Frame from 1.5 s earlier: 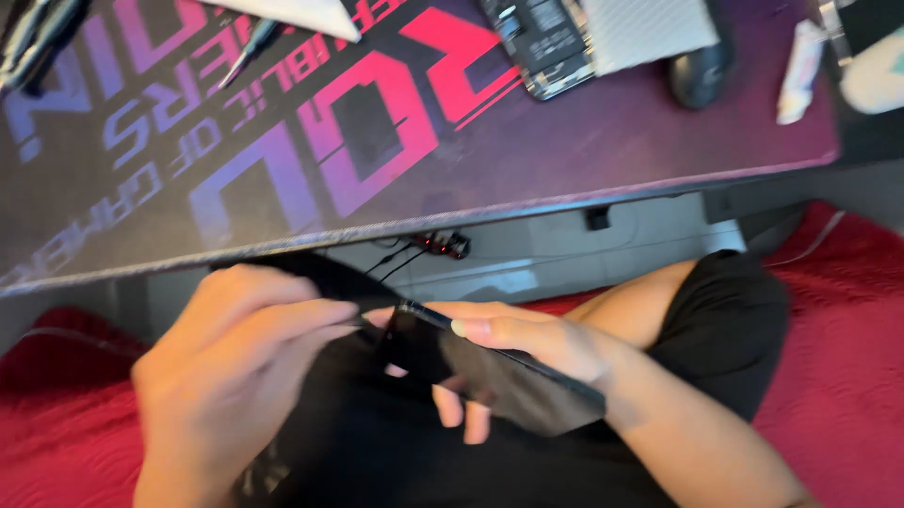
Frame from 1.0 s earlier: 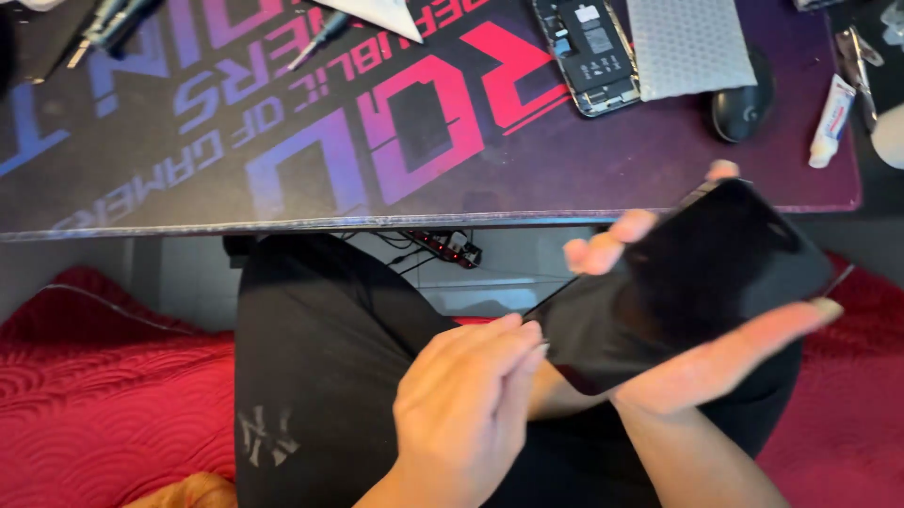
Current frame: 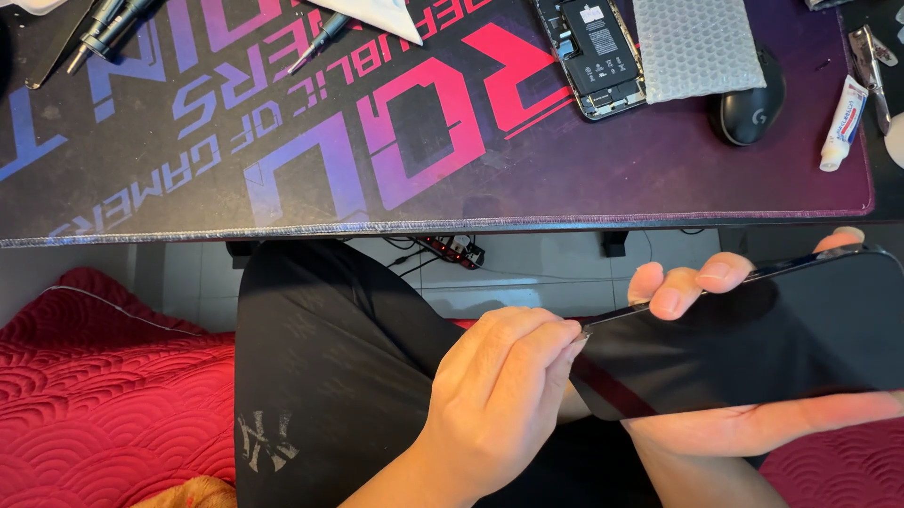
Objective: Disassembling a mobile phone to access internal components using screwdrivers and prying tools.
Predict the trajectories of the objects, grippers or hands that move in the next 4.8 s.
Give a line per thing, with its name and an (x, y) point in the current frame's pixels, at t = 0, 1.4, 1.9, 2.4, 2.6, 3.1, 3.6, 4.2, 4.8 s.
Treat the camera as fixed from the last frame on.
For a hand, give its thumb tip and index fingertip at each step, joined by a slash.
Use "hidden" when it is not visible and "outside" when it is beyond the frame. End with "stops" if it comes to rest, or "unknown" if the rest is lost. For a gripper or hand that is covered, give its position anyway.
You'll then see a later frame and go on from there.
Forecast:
black smartphone: (742, 336) (733, 350) (682, 294) (630, 284) (622, 283) (627, 282) (624, 274) (617, 280) (633, 275)
left hand: (572, 330)/(570, 329) (608, 328)/(601, 324) (379, 212)/(352, 200) (503, 332)/(464, 265) (588, 401)/(534, 302) (592, 387)/(550, 294) (587, 375)/(550, 295) (572, 380)/(543, 294) (559, 385)/(544, 307)
right hand: outside/(838, 250) (901, 420)/(789, 259) (835, 324)/(713, 188) (744, 278)/(638, 182) (735, 281)/(635, 185) (731, 275)/(637, 190) (728, 265)/(631, 180) (718, 268)/(621, 184) (754, 263)/(635, 171)

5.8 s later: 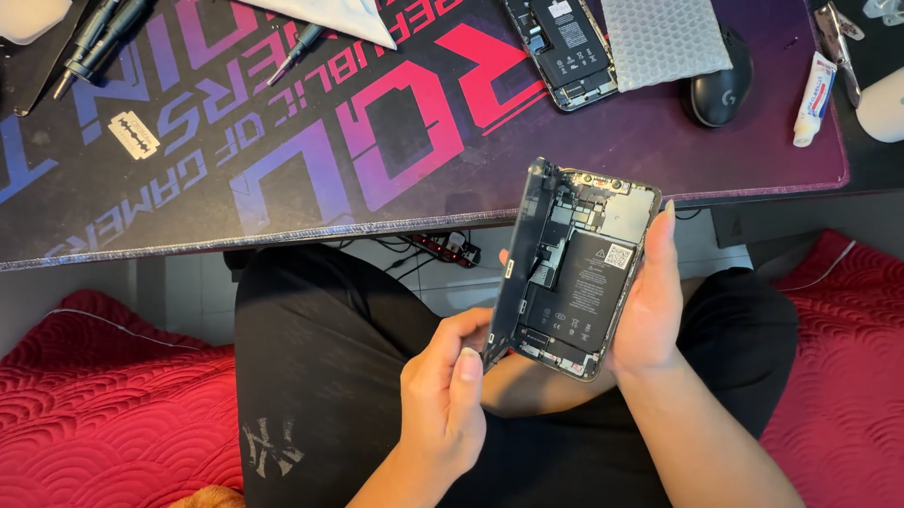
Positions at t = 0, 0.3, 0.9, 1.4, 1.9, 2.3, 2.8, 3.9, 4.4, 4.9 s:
black smartphone: (582, 271) (563, 264) (592, 275) (383, 119) (430, 181) (445, 156) (424, 150) (428, 156) stops
gray precision screwdriver: (89, 40) (89, 40) (89, 40) (89, 40) (89, 40) (89, 40) hidden (219, 96) (174, 99) (126, 102)
gray precision screwdriver: (114, 34) (114, 34) (114, 34) (114, 34) (114, 34) (114, 34) (114, 34) (114, 34) (256, 37) outside
left hand: (472, 353)/(496, 316) (463, 343)/(476, 299) (552, 383)/(527, 282) (366, 196)/(340, 82) (287, 109)/(299, 69) (323, 82)/(272, 24) (149, 51)/(154, 53) (197, 113)/(204, 92) (250, 63)/(253, 53) (306, 62)/(290, 54)
right hand: (669, 217)/(579, 190) (660, 221)/(581, 186) (741, 285)/(623, 170) (565, 131)/(521, 124) (468, 242)/(449, 108) (473, 202)/(464, 81) (452, 200)/(444, 91) (478, 210)/(492, 73) (481, 215)/(498, 81) (474, 215)/(488, 85)

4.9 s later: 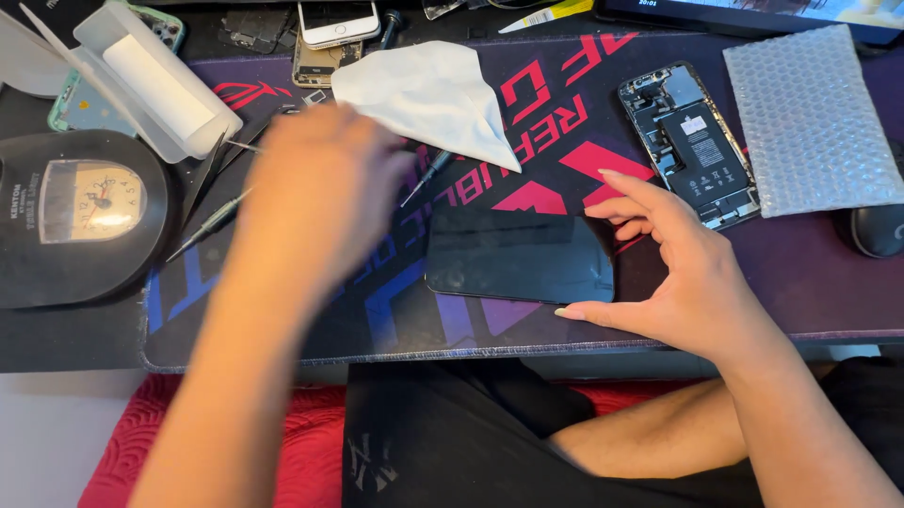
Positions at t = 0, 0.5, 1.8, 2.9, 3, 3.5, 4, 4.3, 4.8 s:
white cleaning cloth: (431, 97) (438, 88) (443, 147) (440, 138) (444, 139) (342, 112) (131, 54) stops
gray precision screwdriver: (435, 168) (412, 118) hidden hidden hidden (263, 192) stops
dark precision screwdriver with Y-marked cap: (390, 28) (390, 28) hidden (378, 94) (393, 120) (400, 216) (408, 340) (403, 334) (376, 338)
left hand: (396, 154)/(379, 144) (398, 139)/(382, 105) (370, 61)/(361, 52) (379, 145)/(380, 97) (399, 148)/(390, 121) unknown
right hand: (573, 319)/(605, 179) (571, 320)/(604, 181) (573, 329)/(599, 194) (574, 324)/(600, 189) (575, 325)/(600, 195) (578, 321)/(605, 191) (596, 323)/(624, 180) (590, 320)/(607, 188) (597, 322)/(606, 202)

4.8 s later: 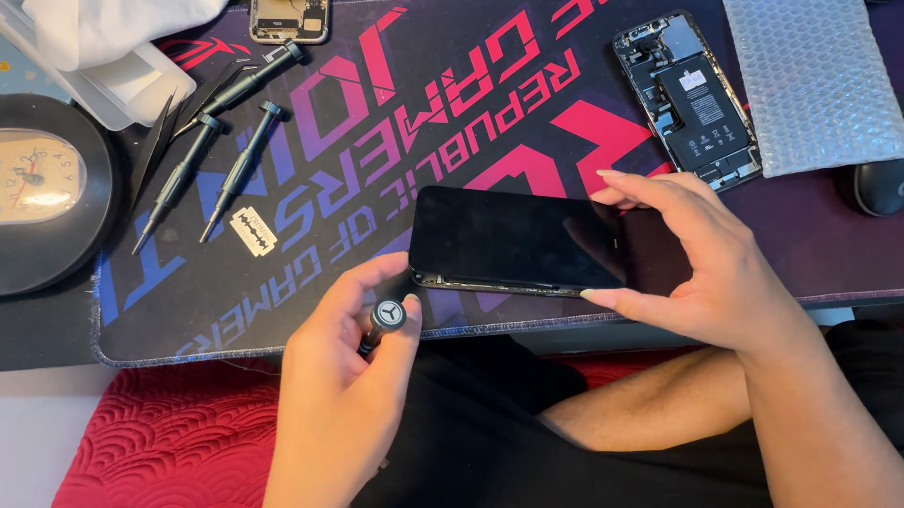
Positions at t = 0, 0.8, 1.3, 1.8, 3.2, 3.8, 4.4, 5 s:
black smartphone: (520, 241) (523, 256) (522, 253) (524, 254) (521, 244) (517, 244) (522, 247) (545, 249)
dark precision screwdriver with Y-marked cap: (379, 325) (426, 260) (493, 276) (496, 253) (512, 215) (543, 210) (513, 223) (493, 234)
left hand: (412, 314)/(406, 263) (488, 260)/(376, 206) (514, 271)/(512, 242) (523, 246)/(516, 232) (528, 233)/(499, 185) (574, 236)/(529, 170) (533, 234)/(504, 182) (536, 230)/(545, 213)
right hand: (603, 302)/(611, 179) (628, 233)/(645, 139) (596, 267)/(640, 124) (592, 282)/(647, 115) (566, 279)/(569, 230) (570, 273)/(575, 245) (581, 250)/(573, 231) (579, 256)/(577, 225)

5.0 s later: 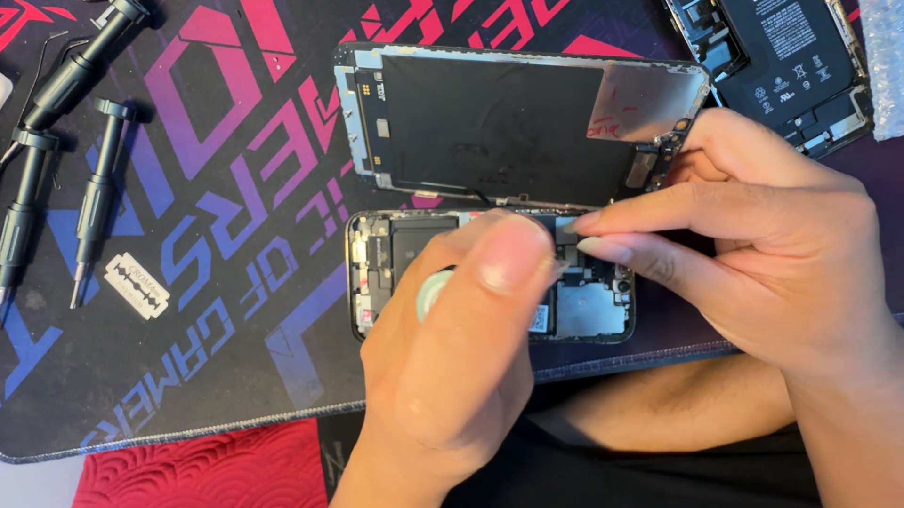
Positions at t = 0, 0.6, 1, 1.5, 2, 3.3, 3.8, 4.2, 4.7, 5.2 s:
black smartphone: (544, 261) (495, 208) (486, 178) (541, 252) (502, 251) (517, 258) (517, 264) (522, 262) (551, 286) (560, 229)
dark precision screwdriver with Y-marked cap: (449, 286) (621, 259) (518, 214) (495, 214) (473, 215) (435, 231) (473, 243) (470, 244) (534, 173) (516, 146)
left hand: (521, 270)/(533, 245) (628, 254)/(742, 224) (594, 215)/(625, 152) (555, 238)/(532, 121) (585, 223)/(537, 156) (487, 220)/(373, 147) (504, 234)/(463, 185) (501, 228)/(452, 197) (547, 245)/(562, 182) (558, 226)/(577, 160)
right hand: (596, 269)/(593, 224) (617, 258)/(597, 209) (604, 259)/(610, 226) (611, 222)/(584, 195) (596, 257)/(595, 215) (610, 234)/(605, 213) (606, 217)/(591, 210) (612, 213)/(596, 205) (611, 241)/(625, 201) (613, 213)/(596, 194)

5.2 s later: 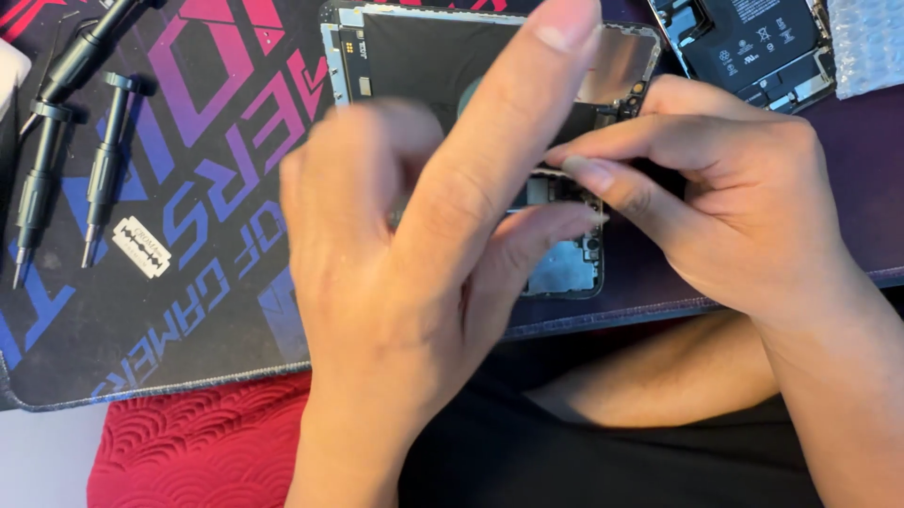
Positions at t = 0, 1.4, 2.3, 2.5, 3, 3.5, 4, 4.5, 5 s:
black smartphone: (537, 198) (458, 228) (478, 229) (478, 230) (478, 232) (483, 231) (478, 231) (479, 232) (470, 235)
dark precision screwdriver with Y-marked cap: (473, 102) (447, 191) (386, 160) (418, 166) (412, 175) (414, 173) (415, 172) (428, 174) (393, 169)
left hand: (520, 179)/(522, 107) (519, 187)/(378, 63) (439, 162)/(321, 66) (459, 168)/(373, 84) (453, 174)/(377, 97) (484, 169)/(472, 84) (459, 180)/(388, 95) (459, 179)/(412, 90) (442, 175)/(345, 86)
right hand: (585, 180)/(569, 162) (553, 225)/(552, 193) (580, 186)/(559, 157) (570, 198)/(554, 170) (570, 203)/(566, 175) (573, 188)/(561, 170) (582, 175)/(576, 157) (582, 170)/(579, 153) (577, 169)/(571, 151)

